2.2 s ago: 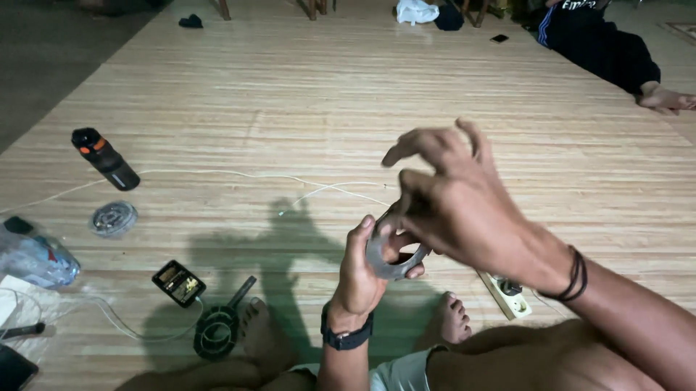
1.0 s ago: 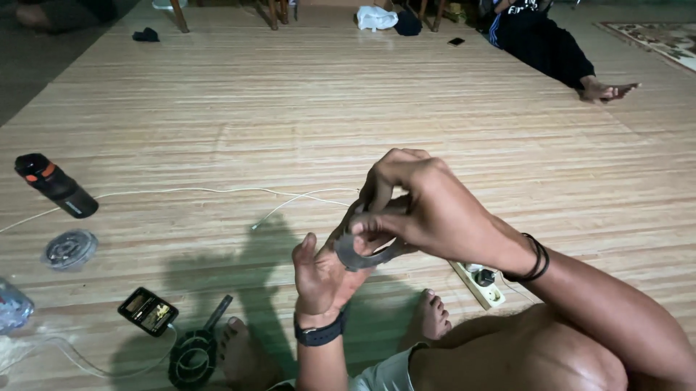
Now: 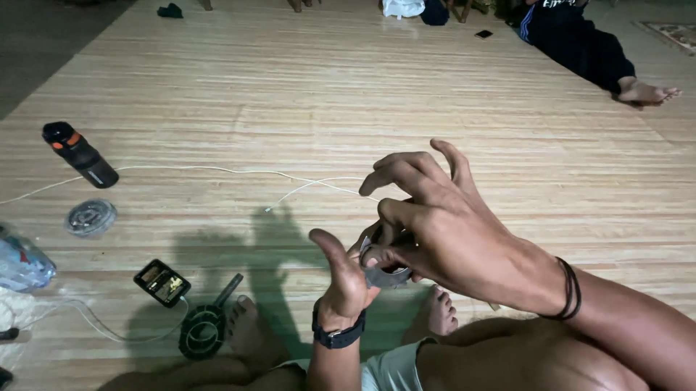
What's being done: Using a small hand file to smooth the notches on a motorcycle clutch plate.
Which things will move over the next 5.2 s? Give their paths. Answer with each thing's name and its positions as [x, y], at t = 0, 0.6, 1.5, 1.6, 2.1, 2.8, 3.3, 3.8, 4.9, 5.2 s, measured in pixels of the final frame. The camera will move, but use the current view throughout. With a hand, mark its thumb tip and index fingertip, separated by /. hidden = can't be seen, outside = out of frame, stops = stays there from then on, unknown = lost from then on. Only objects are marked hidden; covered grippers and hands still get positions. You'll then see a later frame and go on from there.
ring-shaped metal clutch plate: [389, 258] [389, 266] [366, 250] [355, 239] [356, 224] [398, 227] [381, 284] [392, 270] [361, 278] [404, 281]
small flat gray abrasive file strip: [375, 274] [375, 273] [374, 271] [404, 233] [411, 144] [524, 123] [462, 234] [440, 264] [454, 271] [434, 276]
left hand: [309, 240]/[410, 238] [310, 256]/[400, 220] [313, 255]/[373, 202] [306, 247]/[351, 186] [328, 222]/[335, 179] [335, 235]/[355, 178] [347, 268]/[366, 238] [363, 284]/[371, 253] [284, 206]/[292, 213] [425, 316]/[376, 244]
right hand: [380, 270]/[394, 253] [379, 273]/[393, 253] [371, 287]/[417, 262] [400, 246]/[432, 232] [417, 151]/[422, 127] [521, 124]/[540, 108] [462, 243]/[466, 218] [447, 271]/[445, 251] [444, 274]/[448, 265] [441, 289]/[447, 272]

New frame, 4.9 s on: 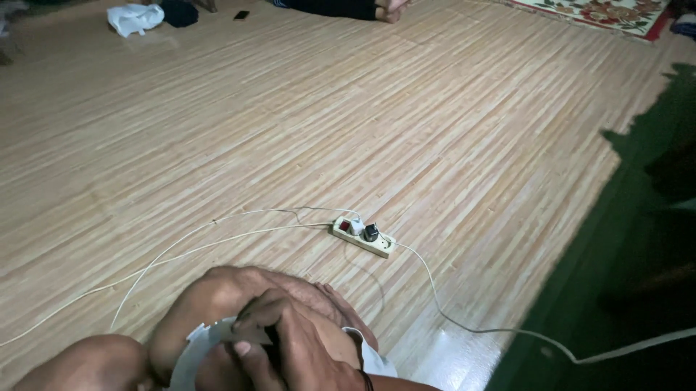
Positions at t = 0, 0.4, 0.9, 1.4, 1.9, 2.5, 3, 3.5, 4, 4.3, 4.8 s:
ring-shaped metal clutch plate: [212, 356] [225, 359] [229, 369] [250, 369] [251, 367] [250, 367] [249, 373] stops
small flat gray abrasive file strip: [250, 329] [249, 333] [219, 342] [235, 342] hidden hidden hidden hidden hidden hidden hidden
left hand: [26, 371]/[54, 364] [276, 368]/[155, 355] [278, 372]/[163, 368] [294, 372]/[190, 377] [283, 371]/[191, 374] [290, 369]/[190, 374] [293, 374]/[189, 373] [286, 374]/[187, 376] [287, 377]/[188, 374] [286, 376]/[183, 379] [299, 379]/[186, 378]
right hand: [237, 346]/[242, 325] [264, 342]/[259, 321] [243, 366]/[213, 345] outside/[235, 377] [269, 384]/[227, 365] [267, 381]/[224, 364] outside/[220, 363] [262, 381]/[220, 373] outside/[222, 373] [271, 378]/[229, 357] outside/[221, 368]

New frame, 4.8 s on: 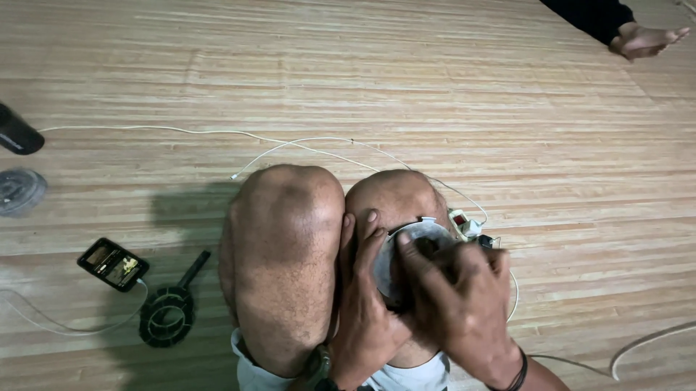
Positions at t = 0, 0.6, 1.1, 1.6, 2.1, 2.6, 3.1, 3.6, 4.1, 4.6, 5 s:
left hand: [439, 302]/[380, 233] [431, 295]/[380, 233] [431, 293]/[382, 232] [426, 290]/[379, 230] [419, 287]/[376, 231] [414, 287]/[376, 231] [416, 289]/[379, 232] [412, 286]/[378, 232] [431, 292]/[380, 234] [431, 288]/[380, 232] [446, 296]/[377, 234]
right hand: [396, 288]/[396, 246] [413, 277]/[405, 239] [408, 279]/[410, 239] [403, 276]/[406, 238] [398, 285]/[400, 238] [411, 284]/[402, 244] [416, 285]/[411, 248] [400, 284]/[401, 245] [398, 278]/[400, 240] [412, 269]/[409, 232] [467, 252]/[467, 225]

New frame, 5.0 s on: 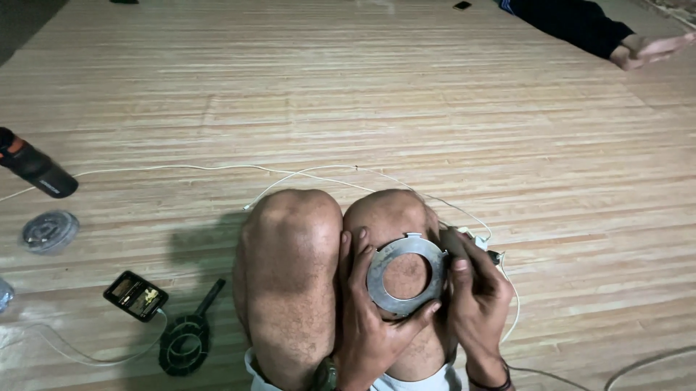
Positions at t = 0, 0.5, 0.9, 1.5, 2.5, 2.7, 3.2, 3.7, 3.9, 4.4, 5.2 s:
ring-shaped metal clutch plate: [406, 276] [420, 287] [415, 286] [399, 260] [399, 267] [395, 267] [399, 276] [402, 280] stops
small flat gray abrasive file strip: [452, 243] [462, 263] [451, 270] [435, 265] [495, 259] [471, 264] [426, 267] [441, 275] [431, 265] [435, 270] [426, 258]
left hand: [440, 304]/[370, 247] [409, 311]/[387, 266] [419, 332]/[428, 321] [408, 314]/[405, 281] [430, 291]/[373, 249] [428, 292]/[370, 250] [427, 298]/[377, 242] [436, 306]/[372, 243] [434, 310]/[379, 244] stops
right hand: [458, 261]/[457, 236] [454, 273]/[462, 255] [465, 282]/[460, 267] [450, 294]/[438, 261] [489, 268]/[491, 254] [479, 269]/[466, 260] [439, 294]/[439, 269] [438, 289]/[450, 295] [432, 274]/[455, 290] [435, 277]/[463, 294] [428, 273]/[439, 261]

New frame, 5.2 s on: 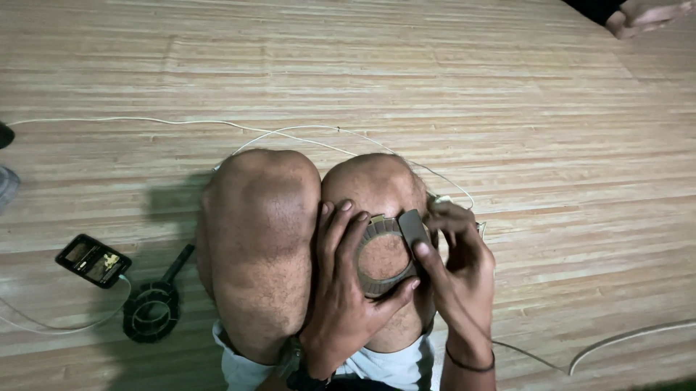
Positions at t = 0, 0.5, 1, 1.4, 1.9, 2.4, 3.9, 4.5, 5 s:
small flat gray abrasive file strip: [413, 231] [414, 222] [414, 226] [399, 205] [393, 203] [387, 202] [423, 236] [420, 221] [418, 213]
right hand: [415, 247]/[427, 235] [417, 245]/[442, 267] [416, 247]/[440, 269] [406, 229]/[430, 249] [402, 226]/[429, 245] [390, 227]/[421, 246] [416, 255]/[430, 277] [417, 245]/[434, 268] [414, 238]/[429, 258]

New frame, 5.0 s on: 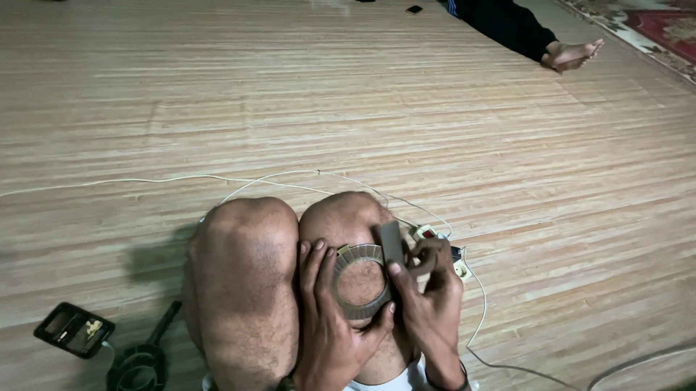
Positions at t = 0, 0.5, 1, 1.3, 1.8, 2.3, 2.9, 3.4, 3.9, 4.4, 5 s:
small flat gray abrasive file strip: [391, 244] [384, 243] [402, 241] [402, 245] [396, 235] [385, 234] [367, 234] [407, 246] [405, 273] [403, 252] [398, 257]
left hand: [392, 304]/[329, 253] [392, 306]/[331, 252] [396, 305]/[332, 252] [395, 305]/[334, 251] [396, 307]/[335, 251] [394, 309]/[337, 251] [396, 316]/[346, 250] [365, 325]/[335, 264] [391, 304]/[330, 240] [388, 299]/[329, 244] [384, 300]/[339, 241]
right hand: [391, 268]/[406, 287] [384, 268]/[404, 287] [397, 267]/[411, 290] [398, 269]/[416, 292] [393, 262]/[409, 284] [382, 259]/[402, 277] [374, 260]/[386, 252] [400, 271]/[409, 275] [395, 294]/[414, 305] [391, 275]/[407, 287] [388, 279]/[411, 293]

